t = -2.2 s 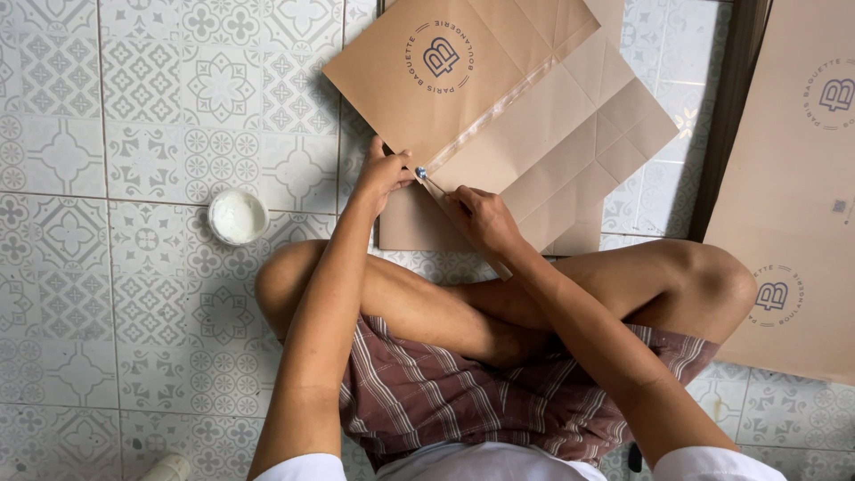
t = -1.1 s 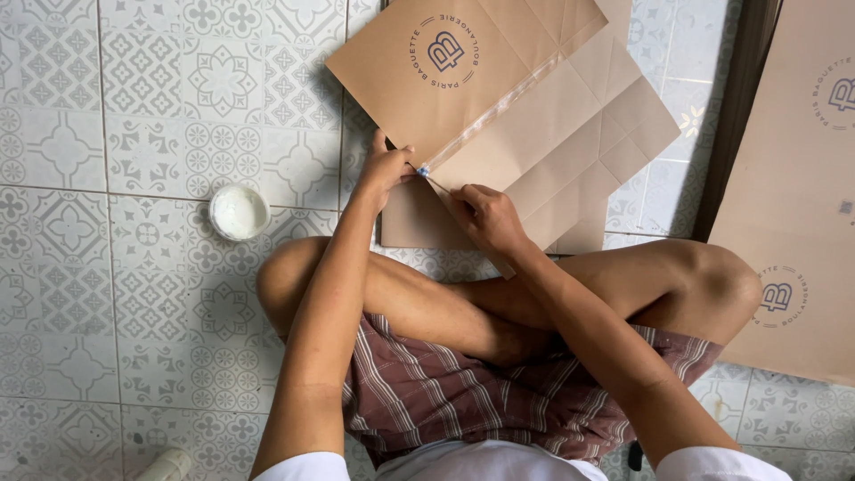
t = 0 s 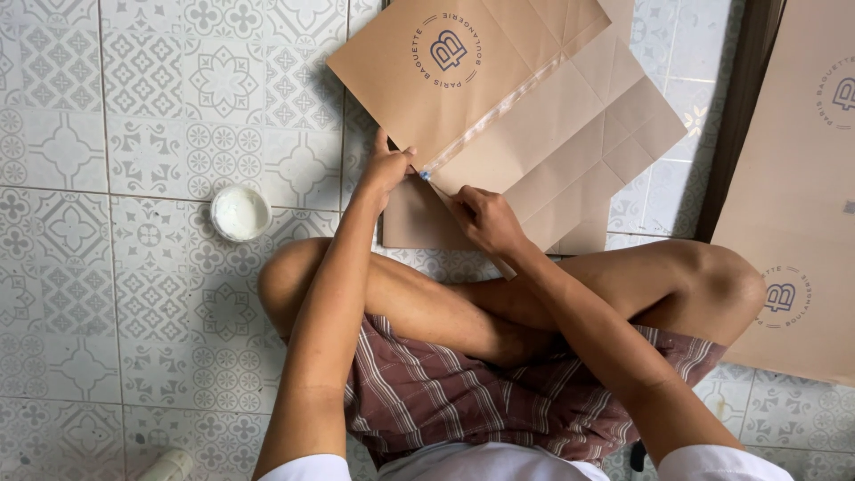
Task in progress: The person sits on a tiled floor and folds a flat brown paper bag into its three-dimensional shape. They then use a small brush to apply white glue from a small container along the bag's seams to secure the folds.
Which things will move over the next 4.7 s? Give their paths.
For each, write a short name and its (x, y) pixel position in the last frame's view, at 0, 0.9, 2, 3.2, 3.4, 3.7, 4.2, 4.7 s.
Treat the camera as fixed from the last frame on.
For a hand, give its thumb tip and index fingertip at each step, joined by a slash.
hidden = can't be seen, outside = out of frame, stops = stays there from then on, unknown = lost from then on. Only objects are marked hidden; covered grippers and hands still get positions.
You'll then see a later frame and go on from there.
brown paper bag with logo: (497, 103) (498, 104) (500, 104) (470, 96) stops
small blue-tipped glue brush: (440, 188) (437, 190) (443, 182) (377, 155) (291, 178) (246, 197) (241, 201) (252, 197)
left hand: (412, 149)/(380, 126) (412, 150)/(382, 127) (417, 151)/(385, 126) (205, 183)/(157, 163) (256, 234)/(166, 218) (272, 226)/(199, 215) (271, 229)/(203, 219) (267, 229)/(200, 222)
right hand: (455, 206)/(453, 204) (453, 207)/(453, 208) (461, 199)/(460, 200) (396, 158)/(400, 162) (307, 178)/(315, 181) (261, 195)/(257, 190) (255, 199)/(253, 197) (265, 199)/(263, 194)

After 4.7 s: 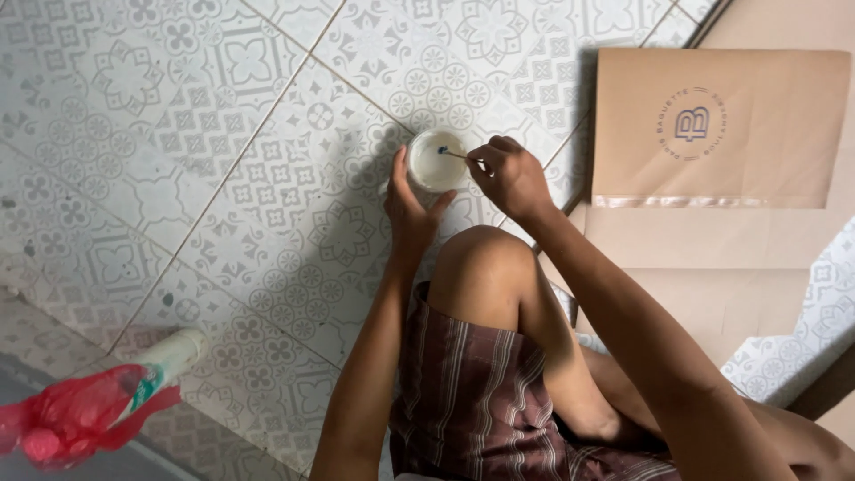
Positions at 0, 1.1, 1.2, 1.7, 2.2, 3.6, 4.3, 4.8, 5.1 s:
brown paper bag with logo: (711, 192) (711, 192) (711, 192) (669, 191) (690, 195) (501, 409) (483, 384) (478, 383) (468, 377)
small blue-tipped glue brush: (460, 155) (727, 224) (784, 236) (823, 229) outside (657, 439) (631, 399) (606, 385) (594, 382)
left hand: (455, 193)/(399, 147) (617, 162)/(617, 121) (642, 164)/(643, 128) (594, 153)/(557, 130) (621, 149)/(598, 128) (350, 376)/(321, 313) (338, 367)/(311, 305) (335, 362)/(308, 306) (331, 358)/(300, 306)
right hand: (471, 164)/(472, 159) (743, 244)/(734, 247) (795, 256)/(788, 264) (827, 246)/(820, 247) outside (667, 475)/(668, 476) (639, 425)/(644, 431) (615, 414)/(619, 414) (606, 420)/(603, 411)

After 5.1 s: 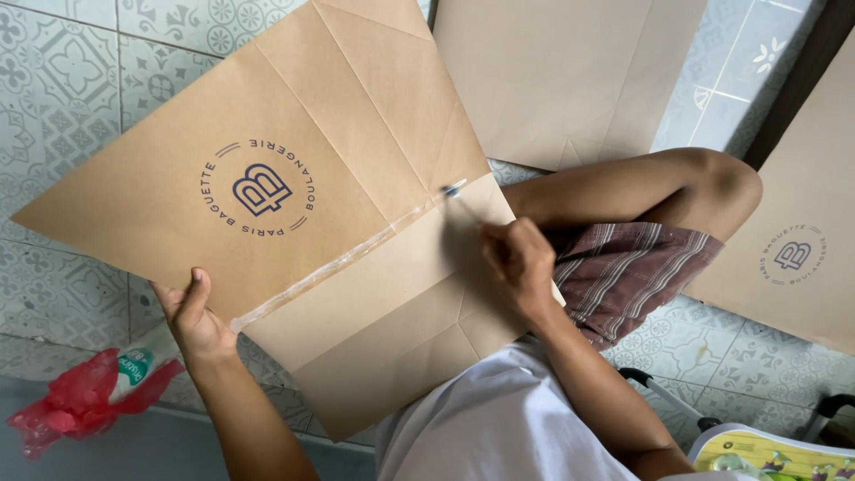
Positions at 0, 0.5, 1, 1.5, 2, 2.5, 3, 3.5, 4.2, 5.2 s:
brown paper bag with logo: (345, 247) (346, 246) (351, 245) (347, 248) (346, 246) (332, 253) (335, 252) (336, 251) (325, 258) (380, 293)
small blue-tipped glue brush: (468, 208) (467, 202) (414, 239) (468, 201) (461, 203) (454, 208) (461, 206) (474, 195) (461, 195) (279, 41)
left hand: (206, 272)/(157, 239) (205, 264)/(164, 239) (213, 277)/(177, 254) (204, 268)/(159, 245) (205, 269)/(161, 245) (185, 278)/(144, 254) (196, 274)/(153, 251) (198, 272)/(154, 247) (194, 287)/(147, 264) (236, 331)/(246, 305)
right hand: (490, 237)/(484, 230) (482, 236)/(484, 229) (440, 265)/(438, 260) (487, 233)/(487, 224) (481, 238)/(481, 228) (475, 234)/(474, 227) (481, 236)/(479, 229) (491, 215)/(492, 210) (483, 212)/(483, 217) (298, 38)/(293, 32)

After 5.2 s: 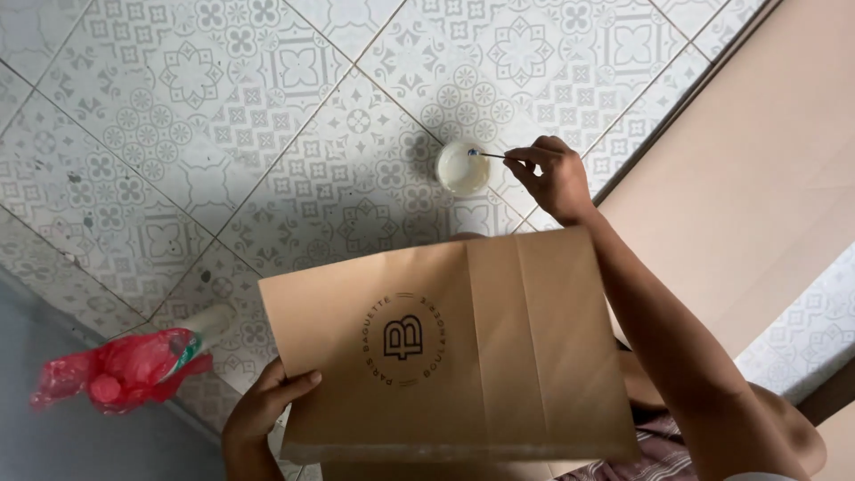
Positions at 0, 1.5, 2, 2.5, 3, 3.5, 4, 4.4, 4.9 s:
brown paper bag with logo: (452, 394) (426, 347) (441, 371) (438, 367) (436, 361) (441, 363) (438, 359) (443, 358) (450, 356)
small blue-tipped glue brush: (492, 155) (690, 257) (609, 368) (594, 351) (587, 347) (591, 348) (593, 346) (595, 352) (545, 367)
left hand: (317, 374)/(327, 347) (292, 348)/(287, 311) (310, 363)/(302, 332) (316, 362)/(306, 329) (319, 351)/(306, 318) (326, 349)/(314, 315) (329, 346)/(311, 308) (331, 342)/(314, 308) (336, 338)/(320, 303)
right hand: (509, 162)/(508, 156) (712, 277)/(710, 275) (622, 392)/(631, 388) (608, 374)/(612, 371) (600, 369)/(601, 368) (602, 371)/(602, 369) (608, 370)/(608, 369) (608, 373)/(604, 373) (558, 392)/(553, 391)

